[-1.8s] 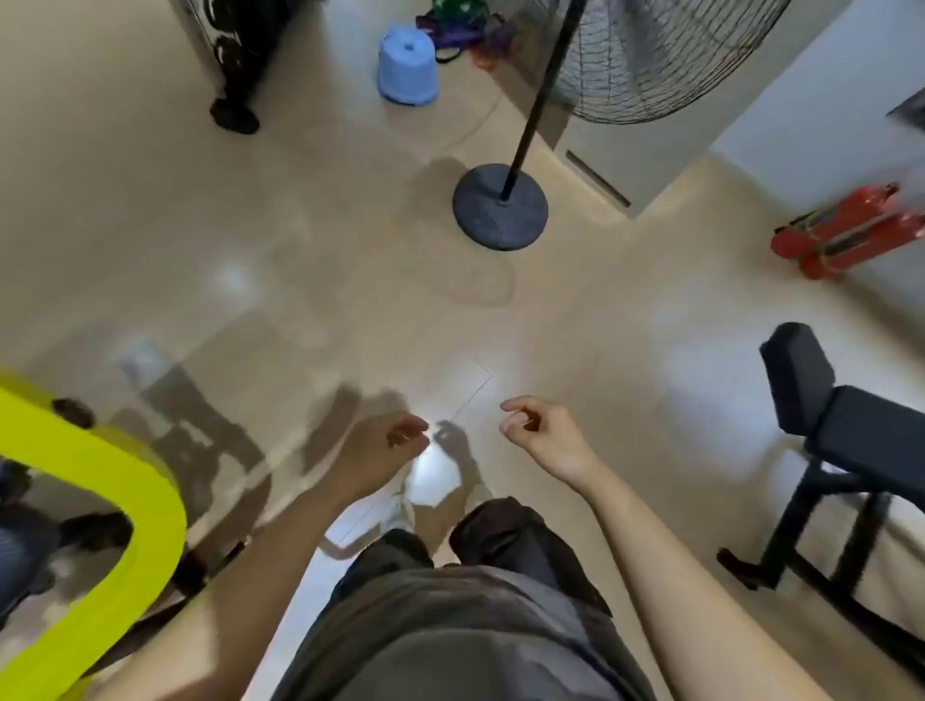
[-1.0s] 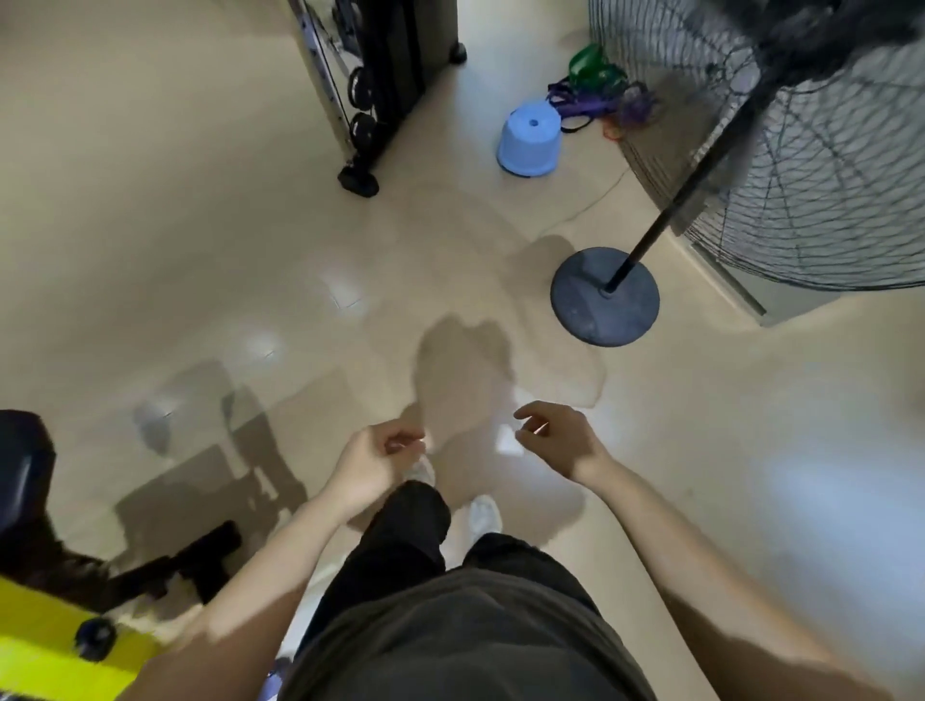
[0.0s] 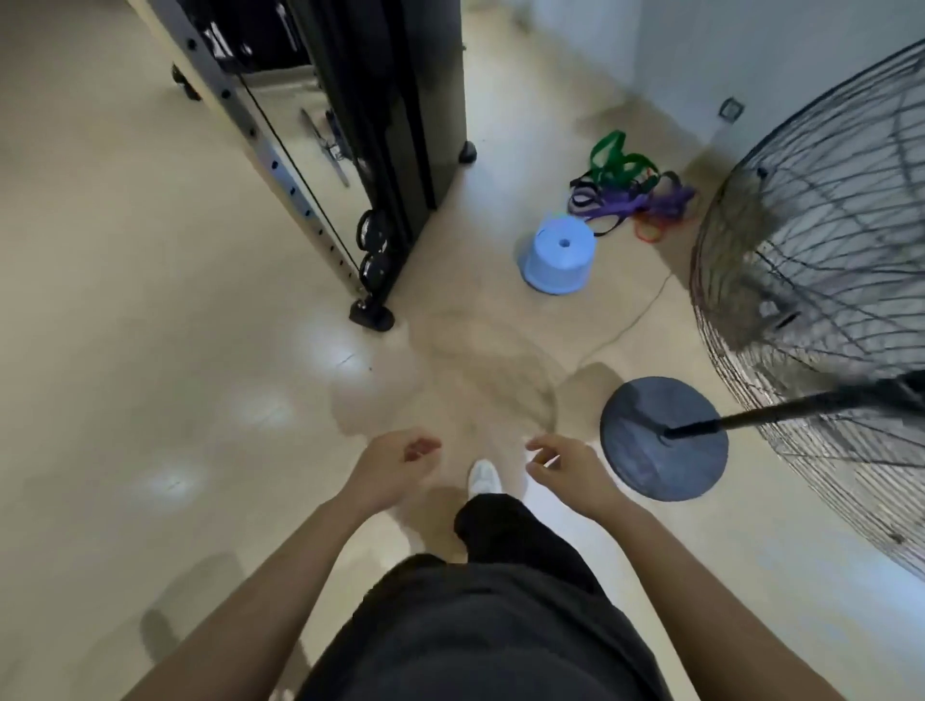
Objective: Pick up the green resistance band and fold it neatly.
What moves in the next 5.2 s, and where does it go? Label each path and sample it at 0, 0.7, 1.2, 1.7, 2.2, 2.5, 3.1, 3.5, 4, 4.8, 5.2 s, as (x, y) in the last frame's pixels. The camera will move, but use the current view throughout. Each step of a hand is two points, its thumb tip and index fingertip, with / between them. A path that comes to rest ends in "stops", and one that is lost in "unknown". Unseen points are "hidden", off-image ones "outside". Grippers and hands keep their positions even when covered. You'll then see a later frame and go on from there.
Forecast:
green resistance band: (616, 162) (616, 162) (616, 162) (616, 162) (616, 162) (616, 162) (624, 171) (645, 140) (676, 67) (675, 96) (665, 91)
left hand: (438, 457)/(440, 448) (462, 184)/(466, 184) (553, 59)/(554, 67) (627, 5)/(630, 10) (679, 2)/(674, 14) (656, 113)/(656, 116) (626, 162)/(623, 165) (660, 118)/(655, 122) (712, 20)/(712, 31) (704, 51)/(699, 56) (691, 54)/(693, 53)
right hand: (529, 469)/(526, 454) (535, 198)/(536, 197) (601, 123)/(602, 130) (668, 50)/(668, 57) (711, 36)/(709, 41) (683, 127)/(684, 130) (653, 177)/(656, 179) (688, 137)/(693, 136) (766, 16)/(765, 16) (729, 85)/(720, 91) (715, 75)/(717, 76)

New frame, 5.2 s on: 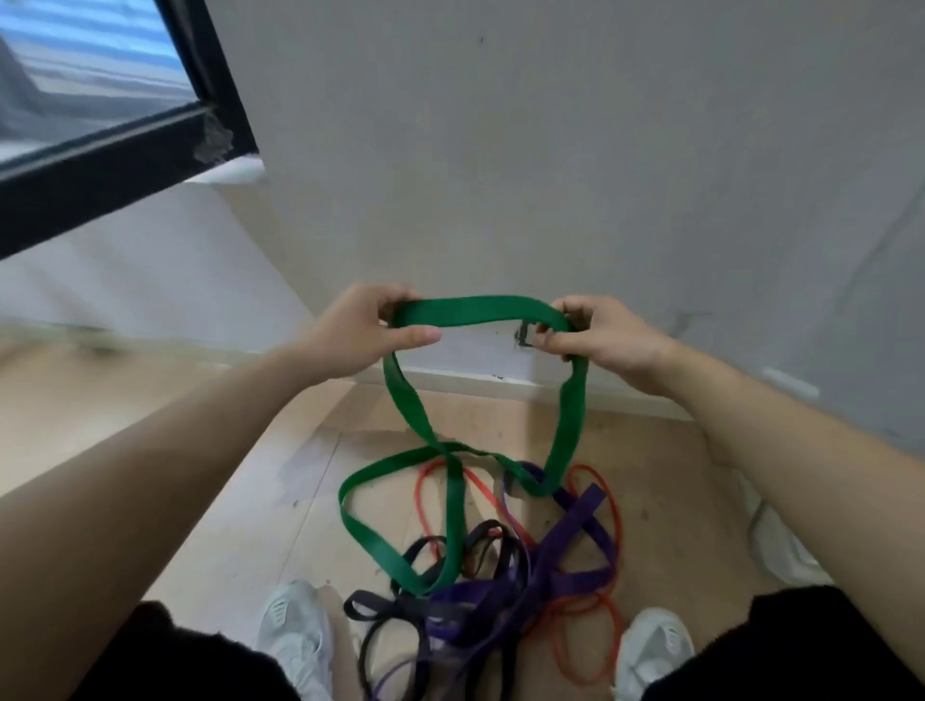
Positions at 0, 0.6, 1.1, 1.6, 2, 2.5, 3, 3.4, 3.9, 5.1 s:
green resistance band: (426, 419) (464, 422) (537, 436) (505, 388) (450, 367) (438, 396) (443, 378) (479, 286) (470, 258) (541, 262)
left hand: (439, 333)/(435, 323) (460, 255)/(472, 249) (577, 365)/(568, 326) (556, 336)/(544, 321) (510, 252)/(503, 243) (498, 299)/(491, 273) (473, 350)/(461, 336) (485, 319)/(482, 299) (493, 280)/(492, 246) (503, 332)/(502, 289)
right hand: (532, 346)/(536, 341) (491, 278)/(499, 167) (574, 276)/(571, 260) (721, 188)/(723, 177) (642, 279)/(619, 265) (490, 319)/(487, 276) (548, 204)/(542, 193) (697, 176)/(688, 176) (621, 357)/(609, 338) (688, 198)/(668, 181)

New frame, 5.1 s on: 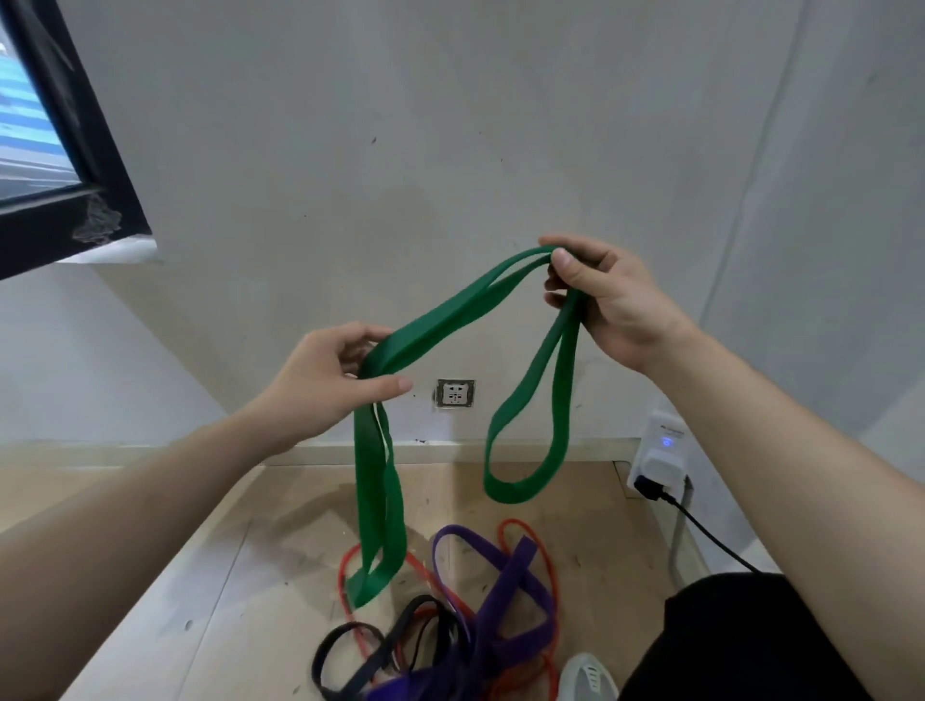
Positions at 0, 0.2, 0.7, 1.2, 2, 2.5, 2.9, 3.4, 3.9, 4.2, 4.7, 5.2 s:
green resistance band: (441, 321) (434, 298) (400, 344) (422, 320) (424, 331) (431, 336) (454, 316) (478, 366) (459, 382) (483, 384) (505, 378) (510, 365)
left hand: (410, 386)/(406, 347) (395, 342)/(387, 304) (423, 358)/(422, 316) (421, 416)/(416, 381) (419, 358)/(420, 320) (430, 378)/(425, 333) (419, 410)/(417, 388) (412, 367)/(409, 328) (441, 368)/(438, 328) (422, 396)/(419, 352) (436, 448)/(422, 398) (434, 425)/(448, 429)
right hand: (551, 261)/(536, 249) (548, 306)/(534, 288) (418, 388)/(401, 354) (447, 322)/(437, 305) (521, 416)/(505, 395) (443, 358)/(433, 330) (524, 266)/(518, 254) (542, 416)/(525, 400) (441, 386)/(430, 360) (461, 352)/(455, 338) (516, 306)/(511, 298) (558, 274)/(551, 272)

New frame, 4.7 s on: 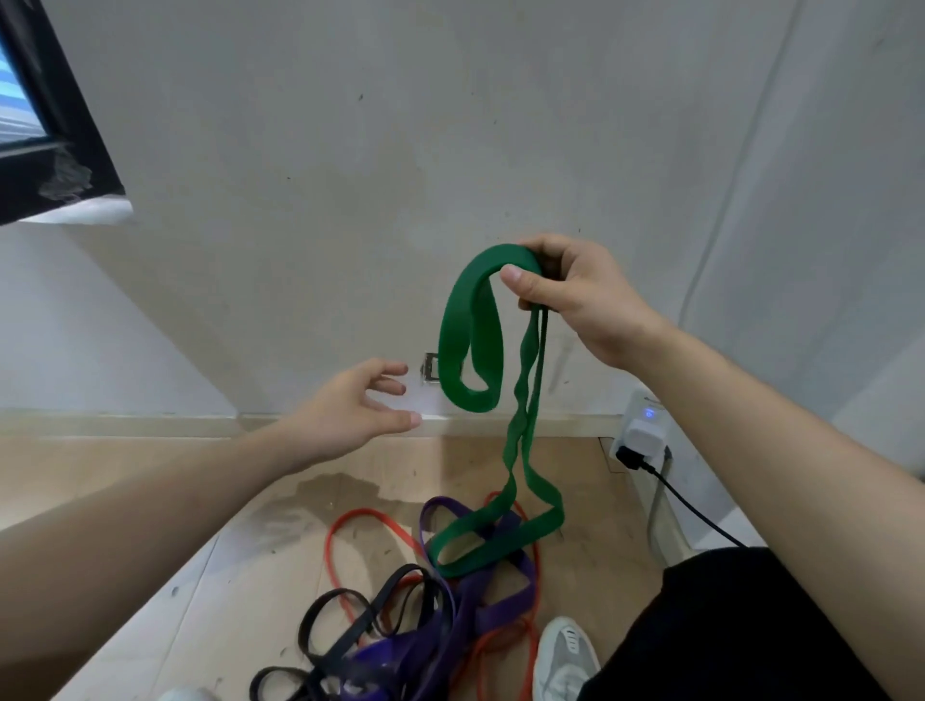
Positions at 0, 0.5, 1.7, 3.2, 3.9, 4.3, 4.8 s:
green resistance band: (491, 347) (498, 334) (508, 409) (453, 233) (376, 291) (393, 261) (407, 274)
left hand: (421, 417)/(409, 368) (420, 394)/(434, 398) (402, 375)/(412, 342) (348, 364)/(354, 329) (392, 307)/(391, 278) (340, 287)/(345, 269) (408, 297)/(408, 274)
right hand: (505, 273)/(500, 264) (548, 240)/(541, 239) (489, 358)/(480, 341) (462, 257)/(450, 226) (407, 404)/(397, 371) (438, 298)/(430, 259) (418, 291)/(403, 249)

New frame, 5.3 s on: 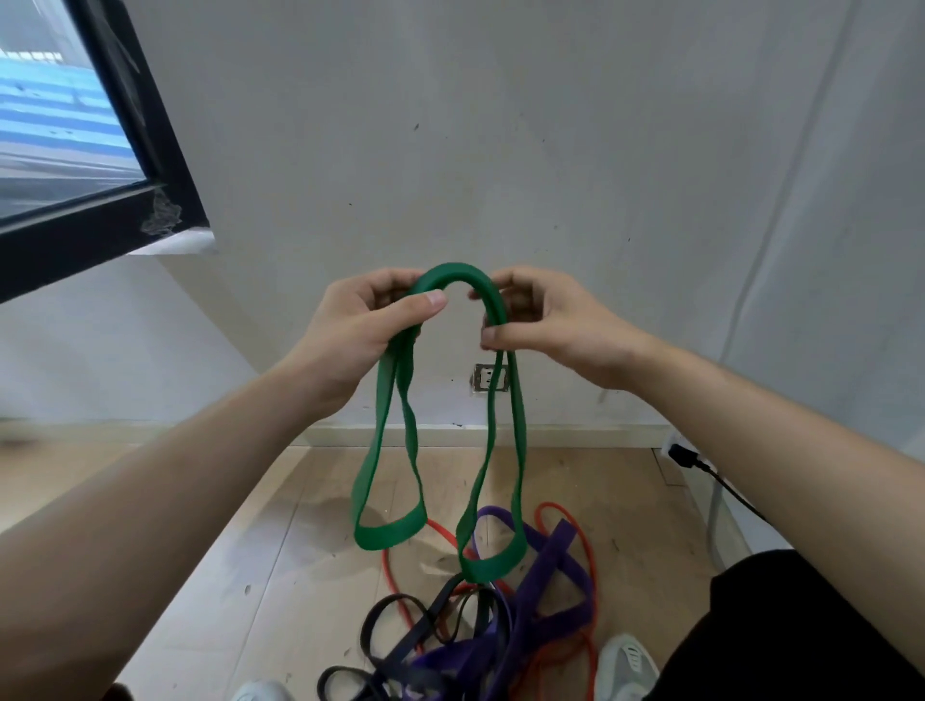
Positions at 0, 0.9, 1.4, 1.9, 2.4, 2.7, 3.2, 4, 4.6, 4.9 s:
green resistance band: (451, 278) (482, 415) (478, 381) (439, 362) (441, 370) (462, 370) (483, 351) (483, 355) (471, 348) (471, 376)
left hand: (441, 301)/(445, 289) (507, 387)/(495, 339) (513, 399)/(503, 371) (482, 386)/(466, 367) (475, 392)/(464, 370) (478, 428)/(474, 391) (496, 417)/(479, 390) (514, 396)/(499, 376) (492, 377)/(489, 342) (498, 399)/(503, 361)
right hand: (485, 339)/(471, 303) (500, 301)/(476, 276) (583, 245)/(562, 218) (575, 378)/(558, 338) (472, 416)/(469, 387) (478, 375)/(474, 356) (531, 326)/(525, 320) (516, 306)/(507, 303) (581, 383)/(569, 371) (499, 407)/(477, 346)

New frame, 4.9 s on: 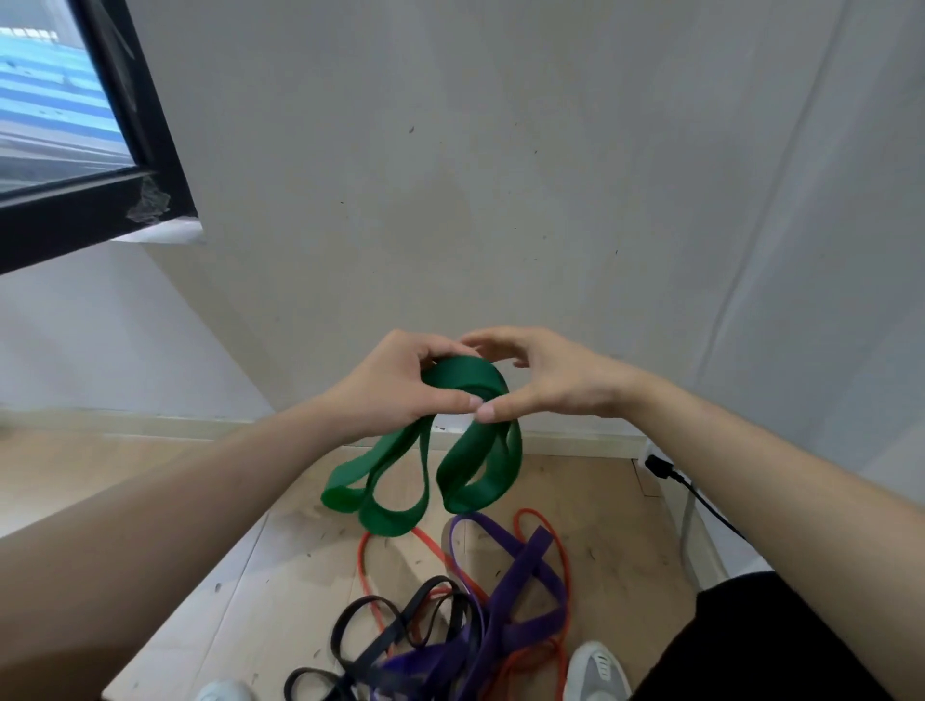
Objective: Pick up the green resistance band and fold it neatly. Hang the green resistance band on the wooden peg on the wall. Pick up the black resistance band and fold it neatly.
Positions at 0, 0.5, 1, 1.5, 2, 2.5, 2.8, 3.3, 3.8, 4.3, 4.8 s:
green resistance band: (455, 380) (466, 338) (502, 302) (454, 277) (444, 175) outside (490, 18) (454, 14) (454, 14) hidden hidden
purple resistance band: (494, 610) (494, 610) (494, 610) (494, 610) (494, 610) (494, 610) (494, 610) (494, 610) (494, 610) (494, 610) (459, 628)
left hand: (477, 403)/(484, 366) (465, 401)/(460, 375) (478, 368)/(472, 333) (412, 245)/(405, 232) outside outside outside (394, 44)/outside (392, 414)/(404, 402) (406, 661)/(419, 646) (389, 683)/(393, 667)
right hand: (477, 411)/(460, 350) (476, 356)/(475, 341) (564, 310)/(558, 310) (493, 326)/(489, 286) outside outside outside (516, 7)/outside (484, 388)/(482, 380) (478, 642)/(469, 615) outside/(490, 695)

